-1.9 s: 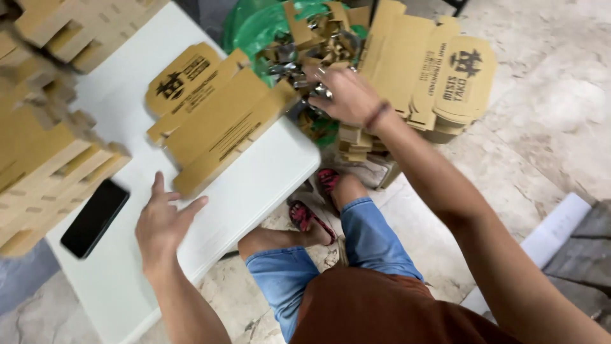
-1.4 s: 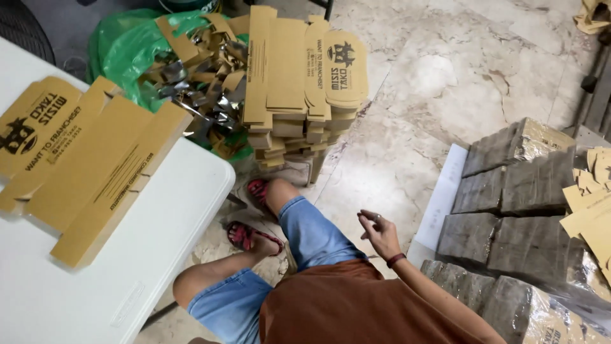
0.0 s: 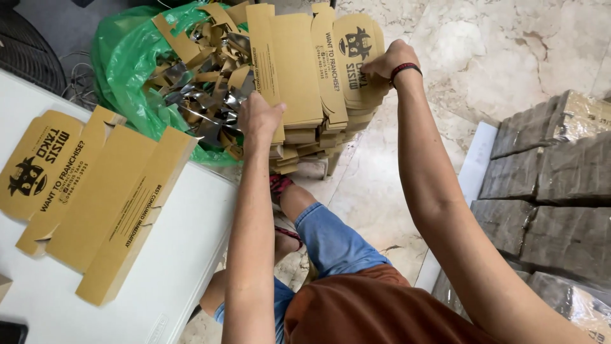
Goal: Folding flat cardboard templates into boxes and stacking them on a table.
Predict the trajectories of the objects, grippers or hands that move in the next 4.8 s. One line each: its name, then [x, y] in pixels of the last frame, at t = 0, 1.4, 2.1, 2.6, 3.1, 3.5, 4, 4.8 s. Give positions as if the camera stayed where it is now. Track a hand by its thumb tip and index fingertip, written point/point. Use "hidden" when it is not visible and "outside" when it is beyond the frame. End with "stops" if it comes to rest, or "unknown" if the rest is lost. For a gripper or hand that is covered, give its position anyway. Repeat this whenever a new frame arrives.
bundle of flat brown printed cardboard box templates: [310, 69] [316, 69] [319, 73] [316, 56] [180, 207] outside [62, 333] [115, 284]
left hand: [286, 106]/[265, 103] [286, 106]/[269, 104] [287, 107]/[268, 103] [278, 102]/[256, 97] [148, 236]/[5, 259] outside [128, 315]/[110, 320] [127, 324]/[119, 323]
right hand: [362, 69]/[384, 65] [362, 66]/[382, 68] [362, 67]/[386, 64] [362, 35]/[361, 35] [207, 167]/[246, 85] outside outside outside

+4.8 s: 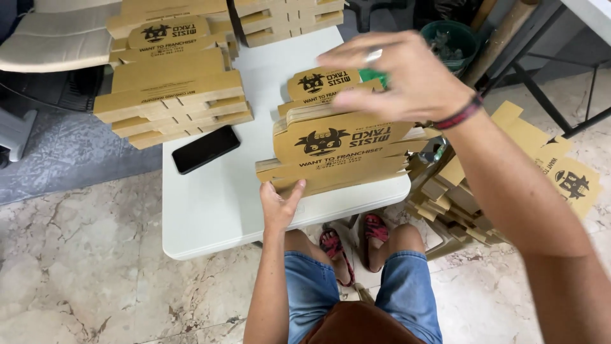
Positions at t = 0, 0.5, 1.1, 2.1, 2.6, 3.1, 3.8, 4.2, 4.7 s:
bundle of flat brown printed cardboard box templates: [342, 153] [338, 164] [355, 220] [327, 294] [323, 310] [330, 321] stops
left hand: [305, 182]/[297, 179] [302, 182]/[296, 175] [318, 233]/[310, 229] [284, 272]/[281, 258] [267, 294]/[263, 282] [334, 292]/[325, 259] [302, 263]/[299, 286] [311, 264]/[303, 279] [288, 268]/[289, 295]
right hand: [346, 103]/[330, 70] [326, 157]/[353, 131] [404, 212]/[446, 219] [355, 246]/[376, 260] [343, 280]/[375, 288] [329, 290]/[361, 295] [327, 301]/[351, 292] [321, 296]/[351, 291] [343, 300]/[356, 278]

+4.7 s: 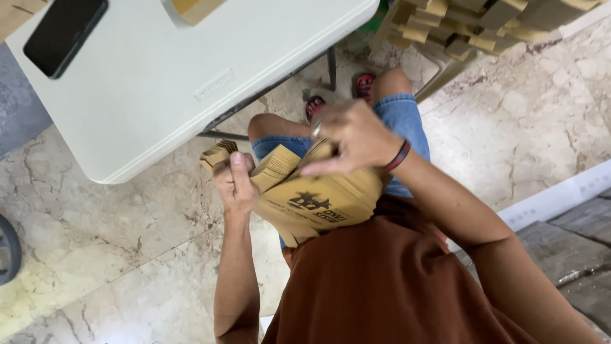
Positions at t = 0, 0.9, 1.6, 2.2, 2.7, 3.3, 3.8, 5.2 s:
bundle of flat brown printed cardboard box templates: [304, 196] [305, 211] [309, 212] [305, 204] [304, 206] [303, 205] [303, 204] [301, 198]
left hand: [235, 158]/[251, 185] [214, 182]/[240, 208] [214, 186]/[242, 209] [213, 183]/[233, 208] stops
right hand: [306, 175]/[321, 145] [367, 214]/[344, 207] [366, 210]/[344, 205] [360, 216]/[335, 187] [362, 212]/[336, 190] [359, 204]/[336, 185] [357, 202]/[329, 184] [349, 192]/[321, 169]

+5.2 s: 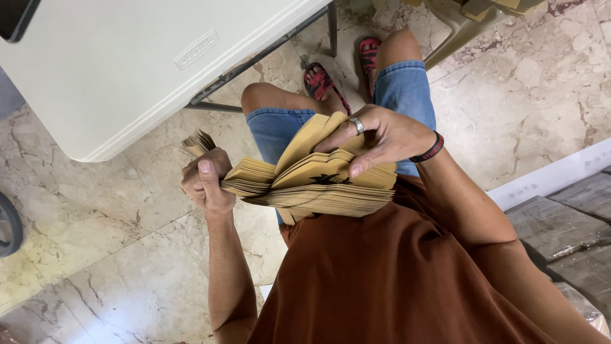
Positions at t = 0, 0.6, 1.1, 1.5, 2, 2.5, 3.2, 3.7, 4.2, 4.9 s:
right hand: [351, 173]/[320, 147] [355, 200]/[333, 158] [341, 195]/[332, 163] [344, 191]/[336, 162] [333, 163]/[317, 141] [344, 205]/[310, 152] [348, 191]/[315, 150] [337, 146]/[310, 149] [342, 201]/[309, 154] [345, 190]/[313, 154]

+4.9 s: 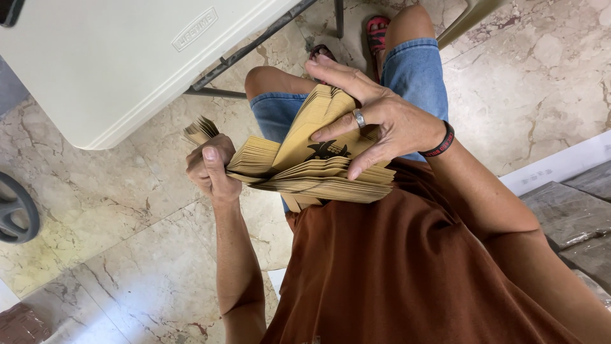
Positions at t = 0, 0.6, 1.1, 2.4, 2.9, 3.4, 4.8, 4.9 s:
right hand: [349, 177]/[316, 140] [352, 143]/[308, 140] [345, 196]/[311, 142] [338, 192]/[309, 145] [342, 182]/[311, 141] [326, 151]/[310, 125] [337, 186]/[305, 144] [336, 184]/[306, 144]

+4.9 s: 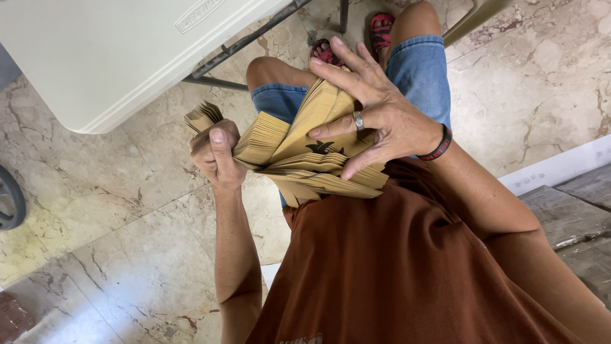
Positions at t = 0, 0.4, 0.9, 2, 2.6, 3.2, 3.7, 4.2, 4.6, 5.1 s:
bundle of flat brown printed cardboard box templates: [298, 149] [297, 150] [297, 149] [298, 150] [293, 152] [293, 151] [293, 151] [295, 152] [302, 141] [307, 140]
left hand: [218, 132]/[226, 163] [219, 129]/[228, 159] [219, 131]/[229, 162] [218, 134]/[229, 165] [221, 134]/[230, 164] [223, 138]/[230, 168] [224, 139]/[231, 168] [210, 144]/[234, 163] [243, 113]/[263, 116] [249, 83]/[267, 70]
right hand: [340, 178]/[311, 135] [340, 139]/[303, 136] [329, 192]/[303, 140] [326, 159]/[304, 126] [328, 203]/[297, 147] [334, 192]/[301, 149] [334, 187]/[303, 150] [318, 152]/[299, 149] [328, 152]/[317, 139] [385, 198]/[351, 181]

